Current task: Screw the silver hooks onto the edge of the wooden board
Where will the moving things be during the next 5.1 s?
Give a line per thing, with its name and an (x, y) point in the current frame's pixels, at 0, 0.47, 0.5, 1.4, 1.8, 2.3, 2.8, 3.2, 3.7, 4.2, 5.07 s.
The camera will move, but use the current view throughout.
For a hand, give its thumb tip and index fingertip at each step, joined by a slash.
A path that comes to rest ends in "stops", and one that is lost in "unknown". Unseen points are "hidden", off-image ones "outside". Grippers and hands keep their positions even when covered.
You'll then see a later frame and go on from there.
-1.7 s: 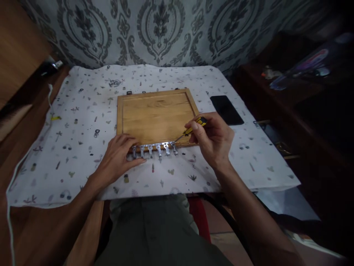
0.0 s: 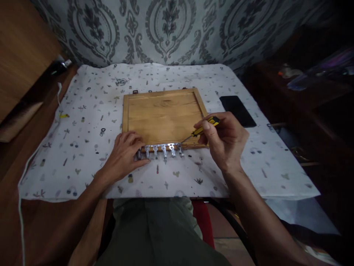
yellow and black screwdriver: (199, 131) (199, 131) (199, 131) (202, 131) (202, 130) (211, 131) (208, 134) (203, 135) (197, 130) (199, 132) (199, 133)
left hand: (149, 159)/(145, 148) (151, 161)/(146, 146) (151, 161)/(146, 146) (184, 159)/(175, 146) (182, 155)/(176, 146) stops
right hand: (202, 121)/(203, 124) (201, 121)/(204, 124) (202, 121)/(204, 124) (205, 121)/(204, 126) (203, 121)/(204, 126) (223, 124)/(221, 125) (212, 131)/(214, 128) (204, 132)/(204, 130) (203, 129)/(197, 120) (198, 129)/(204, 128) (194, 132)/(198, 131)

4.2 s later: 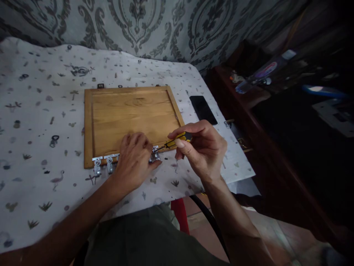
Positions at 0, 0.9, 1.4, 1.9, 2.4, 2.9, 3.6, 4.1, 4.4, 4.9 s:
yellow and black screwdriver: (174, 143) (174, 143) (174, 141) (185, 140) (176, 142) (176, 141) (176, 142) (172, 143) stops
right hand: (173, 140)/(179, 137) (169, 143)/(172, 139) (164, 143)/(172, 141) (190, 135)/(186, 130) (182, 136)/(178, 134) (184, 133)/(182, 130) (180, 136)/(178, 134) (172, 144)/(168, 132) (171, 142)/(171, 137) (169, 144)/(178, 141)

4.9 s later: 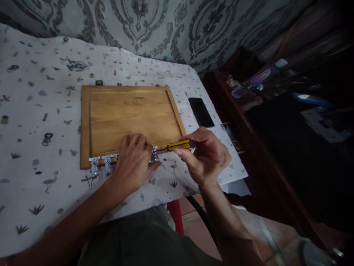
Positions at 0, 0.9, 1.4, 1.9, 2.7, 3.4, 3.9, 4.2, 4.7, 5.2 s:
yellow and black screwdriver: (175, 146) (176, 146) (174, 144) (177, 144) (181, 145) (176, 145) (175, 145) (174, 145) (193, 142) (180, 142)
right hand: (172, 146)/(180, 143) (172, 143)/(171, 137) (170, 145)/(171, 144) unknown

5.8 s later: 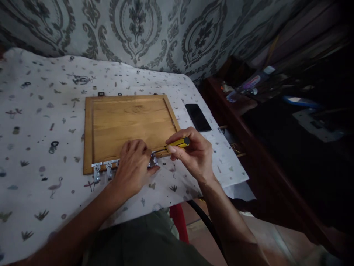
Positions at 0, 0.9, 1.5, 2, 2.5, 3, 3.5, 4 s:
right hand: (166, 146)/(171, 141) (175, 142)/(169, 134) (175, 144)/(170, 136) (177, 142)/(168, 133) (176, 145)/(168, 132) (172, 148)/(168, 138) (171, 148)/(173, 139) (172, 145)/(168, 138)

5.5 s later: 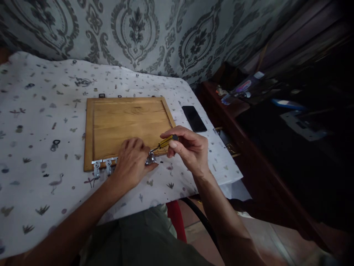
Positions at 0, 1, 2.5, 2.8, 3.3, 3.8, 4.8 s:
yellow and black screwdriver: (164, 143) (164, 143) (164, 144) (163, 142) (178, 135) (168, 142) (162, 143)
right hand: (167, 141)/(164, 137) (161, 144)/(166, 140) (161, 147)/(161, 142) (157, 145)/(160, 141) (182, 129)/(181, 130) (169, 136)/(170, 138) (158, 142)/(158, 141)

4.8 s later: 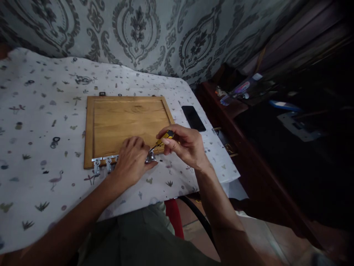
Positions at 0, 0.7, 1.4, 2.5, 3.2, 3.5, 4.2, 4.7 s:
yellow and black screwdriver: (162, 140) (170, 140) (165, 141) (171, 139) (165, 141) (162, 140) (163, 139) (190, 131)
right hand: (159, 139)/(158, 139) (173, 136)/(170, 134) (165, 140)/(161, 137) (176, 135)/(172, 129) (164, 140)/(160, 133) (158, 141)/(155, 138) (157, 140)/(159, 139) (196, 125)/(191, 125)

